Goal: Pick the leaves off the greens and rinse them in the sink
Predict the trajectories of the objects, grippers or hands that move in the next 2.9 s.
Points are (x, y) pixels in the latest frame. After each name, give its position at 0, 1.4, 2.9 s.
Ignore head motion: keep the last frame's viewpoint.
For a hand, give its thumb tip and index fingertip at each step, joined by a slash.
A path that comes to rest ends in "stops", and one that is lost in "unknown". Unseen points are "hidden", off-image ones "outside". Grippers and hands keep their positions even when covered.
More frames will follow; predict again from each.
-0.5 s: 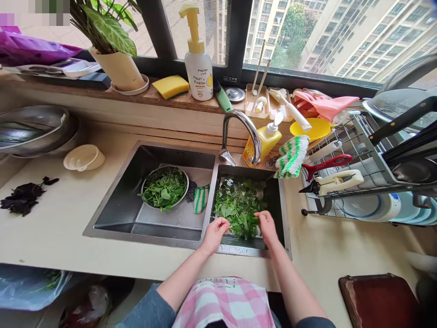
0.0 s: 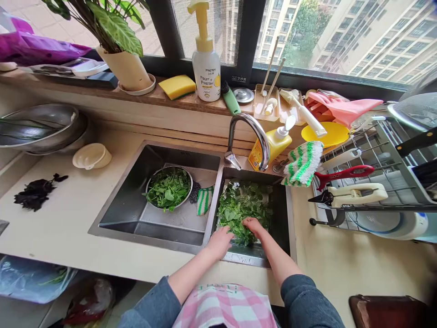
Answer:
green leafy sprig: hidden (246, 228) (236, 232)
left hand: (229, 245)/(234, 239) (230, 214)/(230, 221) (230, 224)/(230, 228)

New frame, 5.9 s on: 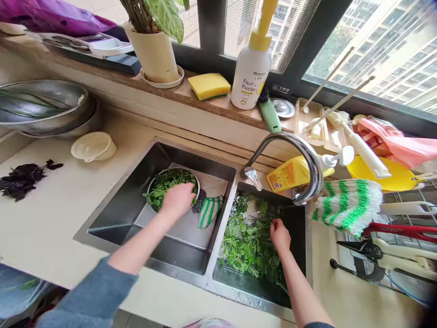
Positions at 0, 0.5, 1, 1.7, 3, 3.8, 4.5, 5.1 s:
loose leafy greens: (249, 244) (255, 246) (261, 271) (264, 271) (264, 279) (257, 257) (255, 243) (259, 243)
left hand: (195, 196)/(193, 193) (245, 254)/(245, 244) (265, 245)/(258, 248) (247, 252)/(248, 245) (264, 258)/(257, 257) (256, 265)/(251, 264) (239, 248)/(242, 246) (249, 259)/(249, 265)
right hand: (273, 226)/(273, 224) (261, 230)/(265, 238) (263, 253)/(261, 259) (275, 249)/(268, 246) (260, 267)/(259, 263) (252, 266)/(254, 269) (252, 213)/(251, 215) (253, 265)/(251, 269)

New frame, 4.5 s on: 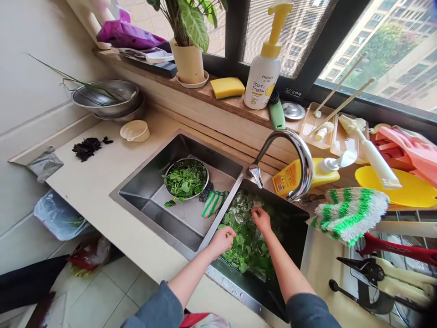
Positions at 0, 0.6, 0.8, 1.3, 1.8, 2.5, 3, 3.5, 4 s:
loose leafy greens: (249, 239) (252, 240) (244, 245) (245, 244) (246, 241) (248, 237) (251, 234) (249, 245) (257, 248)
green leafy sprig: hidden hidden hidden hidden hidden hidden hidden (251, 255) (243, 264)
left hand: (232, 239)/(235, 238) (239, 251)/(239, 257) (237, 259)/(237, 266) (217, 254)/(223, 256) (212, 241)/(217, 241) (219, 245)/(222, 246) (225, 250)/(229, 252) (228, 250)/(231, 252) (238, 249)/(237, 251)
right hand: (252, 212)/(251, 214) (242, 257)/(240, 261) (252, 247)/(249, 249) (247, 229)/(247, 225) unknown

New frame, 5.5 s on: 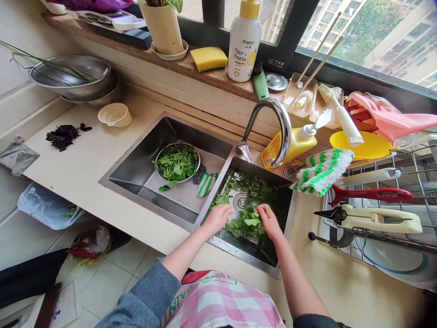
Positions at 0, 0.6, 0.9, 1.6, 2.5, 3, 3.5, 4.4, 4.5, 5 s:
loose leafy greens: (247, 210) (241, 207) (241, 205) (243, 200) stops
green leafy sprig: (249, 220) (239, 223) (238, 223) (244, 226) (237, 225) (241, 235) (250, 223) (169, 155) hidden hidden
left hand: (230, 211)/(232, 217) (234, 222)/(234, 224) (239, 229)/(238, 224) (238, 221)/(241, 220) (239, 217)/(241, 216) (240, 226)/(241, 228) (235, 229)/(242, 224) (109, 226)/(121, 227) (99, 226)/(111, 228) (140, 184)/(148, 186)
right hand: (258, 208)/(256, 210) (251, 222)/(248, 217) (244, 222)/(243, 220) (243, 218)/(242, 218) (243, 219)/(240, 221) (242, 229)/(242, 231) (252, 212)/(252, 216) (168, 153)/(172, 150) (172, 165)/(175, 157) (171, 162)/(169, 154)

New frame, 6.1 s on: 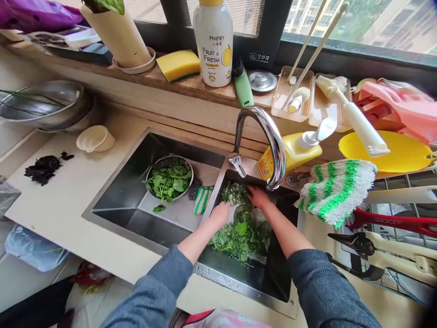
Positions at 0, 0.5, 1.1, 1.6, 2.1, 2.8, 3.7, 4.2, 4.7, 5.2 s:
loose leafy greens: (240, 233) (239, 242) (242, 243) (242, 249) (235, 249) (209, 309) stops
green leafy sprig: hidden hidden hidden hidden (242, 225) (238, 236) (238, 239) (239, 244) (239, 248) (241, 247)
left hand: (229, 215)/(233, 207) (230, 251)/(231, 236) (227, 243)/(224, 241) (232, 260)/(232, 256) (232, 247)/(231, 239) (234, 234)/(235, 231) (237, 238)/(235, 232) (237, 246)/(240, 239) (235, 247)/(238, 247) (239, 250)/(239, 253)
right hand: (250, 196)/(248, 186) (244, 247)/(247, 230) (257, 258)/(258, 244) (240, 228)/(240, 216) (247, 222)/(247, 220) (242, 233)/(241, 227) (244, 246)/(242, 248) (242, 246)/(241, 248) (240, 247)/(241, 252) (249, 240)/(251, 242)

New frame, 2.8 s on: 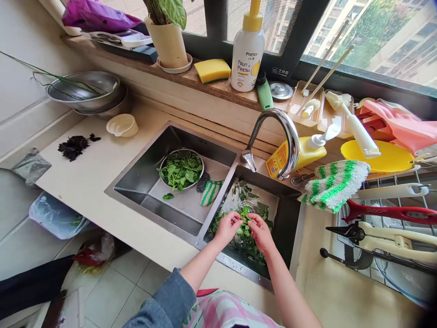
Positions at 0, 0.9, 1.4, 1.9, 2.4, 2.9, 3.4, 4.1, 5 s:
loose leafy greens: (244, 237) (244, 237) (244, 237) (244, 237) (244, 237) (244, 237) (244, 237) (244, 237) (229, 195)
green leafy sprig: (244, 224) (246, 225) (246, 229) (245, 234) (247, 234) (246, 237) (245, 226) (198, 200) hidden
left hand: (242, 222)/(242, 220) (246, 222)/(243, 219) (244, 231)/(247, 226) (242, 233)/(244, 235) (245, 235)/(244, 239) (243, 234)/(245, 234) (241, 240)/(242, 240) (191, 195)/(197, 193) (241, 214)/(245, 214)
right hand: (249, 221)/(248, 217) (251, 231)/(249, 233) (250, 231)/(248, 233) (246, 233)/(247, 237) (255, 228)/(256, 231) (255, 225)/(254, 222) (247, 239)/(246, 243) (254, 222)/(251, 219) (245, 211)/(250, 206)

